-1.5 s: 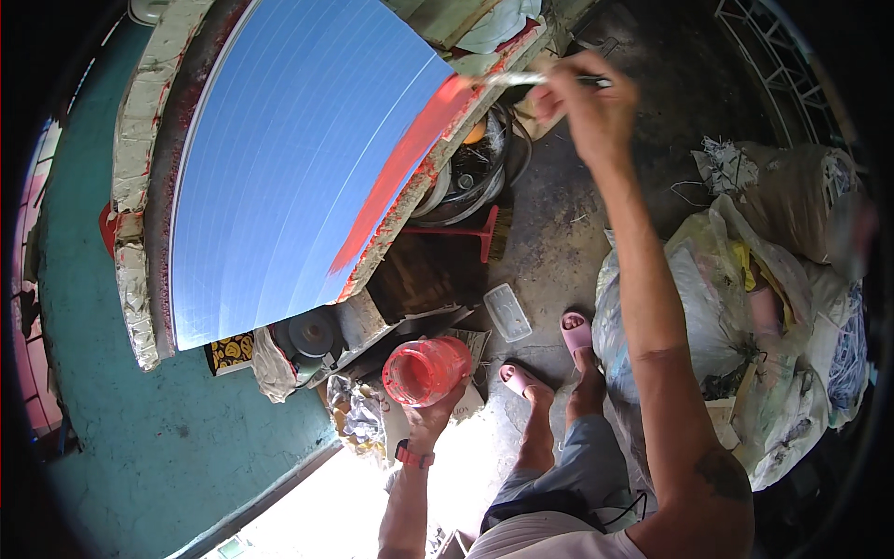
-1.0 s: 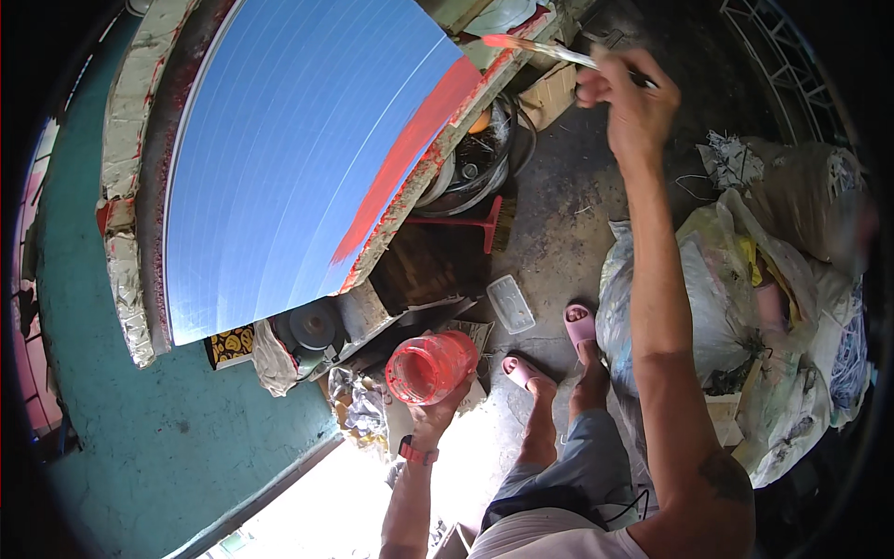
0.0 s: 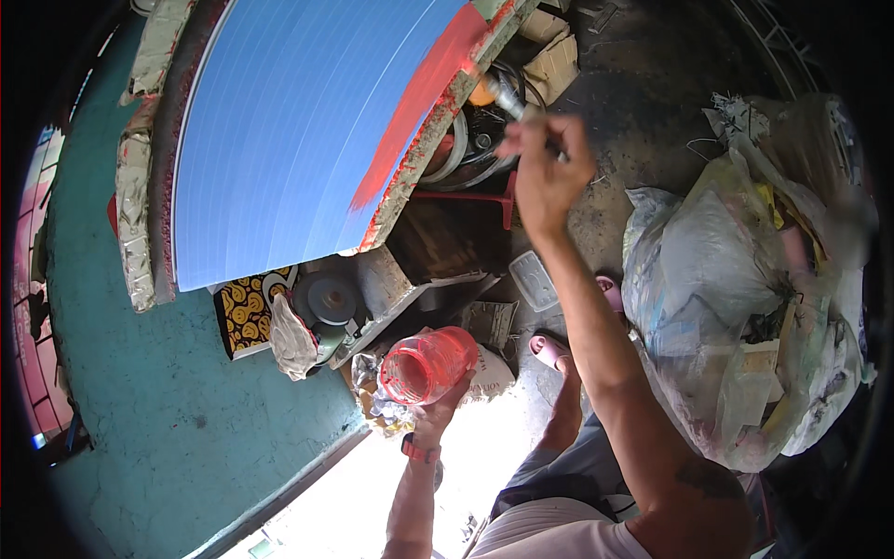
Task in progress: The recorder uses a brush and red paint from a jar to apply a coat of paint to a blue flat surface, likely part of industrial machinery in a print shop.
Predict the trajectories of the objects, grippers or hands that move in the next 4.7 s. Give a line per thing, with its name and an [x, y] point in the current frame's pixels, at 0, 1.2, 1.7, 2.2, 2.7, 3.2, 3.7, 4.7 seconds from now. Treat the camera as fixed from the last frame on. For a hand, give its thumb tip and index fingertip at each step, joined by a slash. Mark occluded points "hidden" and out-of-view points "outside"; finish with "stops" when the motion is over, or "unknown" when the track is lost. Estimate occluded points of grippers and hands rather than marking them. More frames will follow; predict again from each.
paintbrush with red-tipped bristles: [511, 105] [417, 229] [437, 204] [438, 191] [459, 296] [410, 558] [401, 467] [464, 359]
clear jar of red paint: hidden [423, 381] [419, 390] [414, 394] [412, 385] [408, 393] [416, 412] [424, 344]
right hand: [519, 119]/[520, 129] [439, 225]/[446, 222] [445, 218]/[453, 216] [437, 221]/[443, 219] [480, 304]/[483, 293] outside [395, 469]/[408, 465] [483, 346]/[491, 345]

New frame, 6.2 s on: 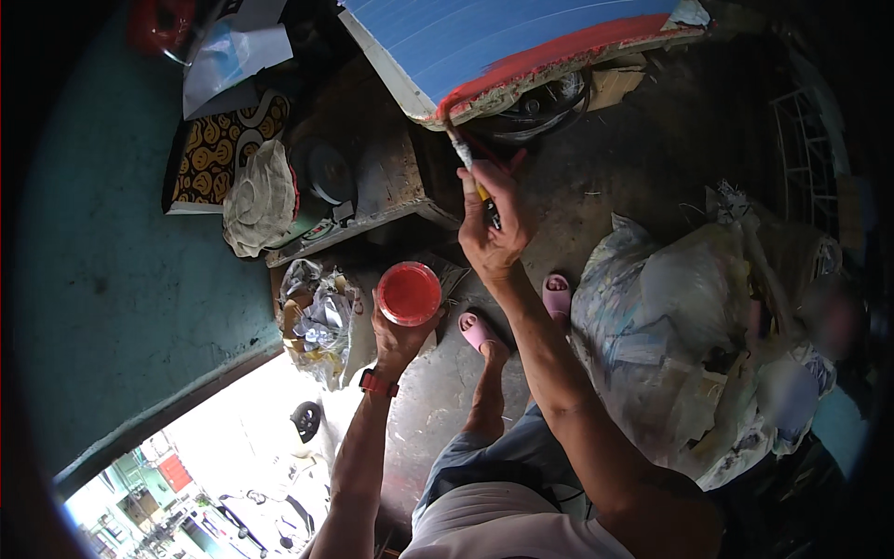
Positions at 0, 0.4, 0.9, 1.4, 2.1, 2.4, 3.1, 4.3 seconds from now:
paintbrush with red-tipped bristles: [467, 159] [452, 160] [457, 166] [510, 137] [462, 171] [435, 177] [528, 121] [657, 71]
clear jar of red paint: [409, 295] [379, 319] [373, 329] [368, 340] [377, 342] [379, 339] [384, 332] hidden
left hand: [442, 313]/[401, 279] [415, 335]/[379, 301] [410, 348]/[371, 311] [403, 357]/[365, 320] [413, 361]/[378, 325] [413, 360]/[380, 322] [424, 351]/[386, 312] unknown
right hand: [479, 177]/[492, 163] [461, 175]/[473, 163] [456, 192]/[469, 183] [497, 160]/[511, 149] [467, 183]/[479, 174] [447, 185]/[460, 176] [547, 137]/[548, 126] [673, 86]/[670, 74]

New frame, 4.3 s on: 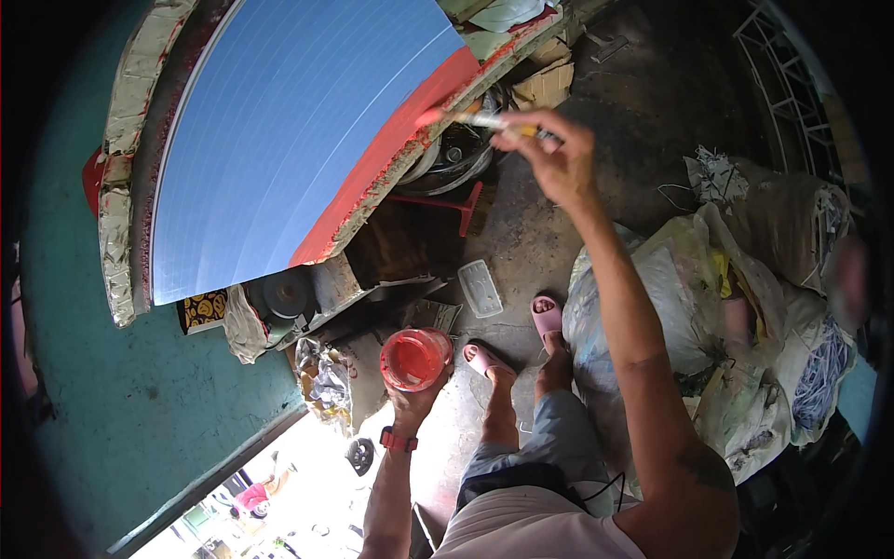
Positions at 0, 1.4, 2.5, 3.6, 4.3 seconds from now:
paintbrush with red-tipped bristles: [489, 122] [413, 387] [422, 292] [361, 267] [350, 298]
clear jar of red paint: hidden [414, 356] [388, 293] [385, 367] [362, 400]
right hand: [514, 130]/[509, 114] [420, 389]/[419, 384] [456, 287]/[446, 278] [379, 274]/[383, 272] [363, 309]/[365, 306]

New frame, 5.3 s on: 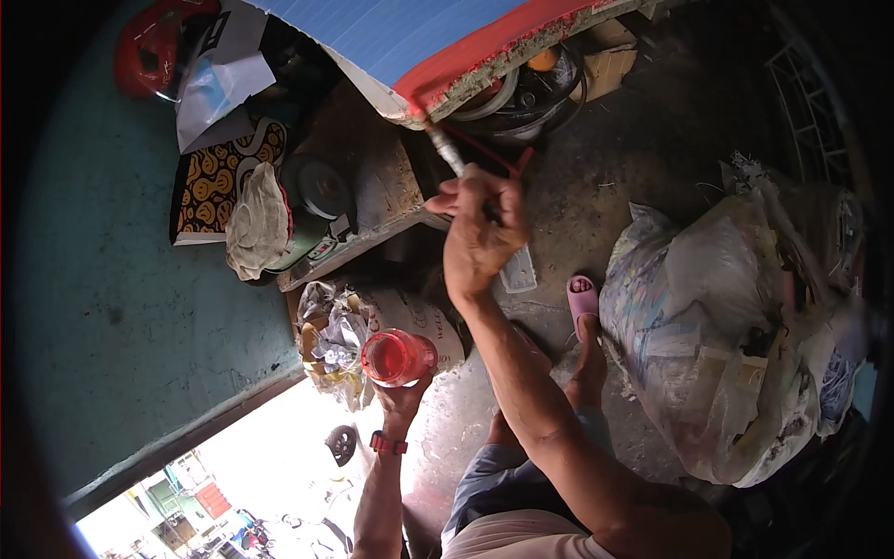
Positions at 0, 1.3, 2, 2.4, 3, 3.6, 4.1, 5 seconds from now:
paintbrush with red-tipped bristles: [451, 158] [638, 38] [657, 35] [659, 19] [648, 10] [687, 15] [688, 14] [701, 15]
clear jar of red paint: [398, 358] [455, 307] [471, 297] [477, 288] [483, 287] [482, 283] [491, 275] [508, 243]
left hand: [435, 372]/[390, 342] [497, 323]/[454, 294] [512, 314]/[468, 281] [519, 306]/[473, 272] [525, 304]/[483, 270] [525, 302]/[478, 266] [533, 298]/[493, 255] [553, 270]/[513, 225]
right hand: [472, 171]/[470, 171] [659, 45]/[657, 38] [677, 30]/[672, 44] [680, 20]/[676, 30] [672, 10]/[664, 20] [705, 18]/[701, 24] [707, 18]/[703, 27] [711, 15]/[708, 25]

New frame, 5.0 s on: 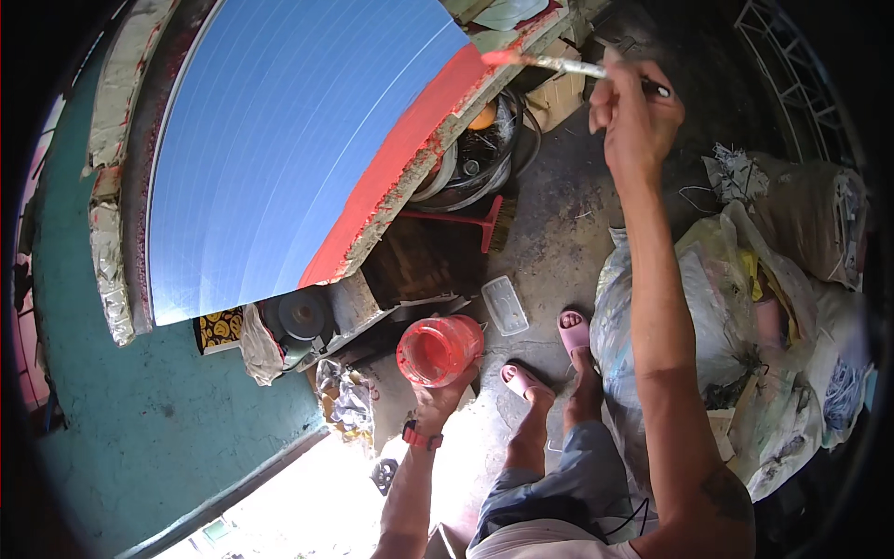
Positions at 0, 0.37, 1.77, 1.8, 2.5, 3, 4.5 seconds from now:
paintbrush with red-tipped bristles: [576, 67] [518, 300] [503, 227] [503, 219] [532, 116] [577, 70] [543, 94]
clear jar of red paint: [439, 351] [457, 312] [445, 242] [444, 240] [441, 260] [448, 287] [434, 341]
left hand: [480, 367]/[443, 332] [484, 319]/[437, 286] [495, 268]/[445, 223] [495, 266]/[445, 222] [491, 278]/[450, 245] [492, 305]/[455, 271] [478, 356]/[435, 323]
right hand: [590, 58]/[589, 77] [535, 284]/[549, 284] [540, 248]/[530, 229] [543, 230]/[532, 214] [568, 126]/[565, 108] [599, 87]/[597, 72] [572, 101]/[566, 85]

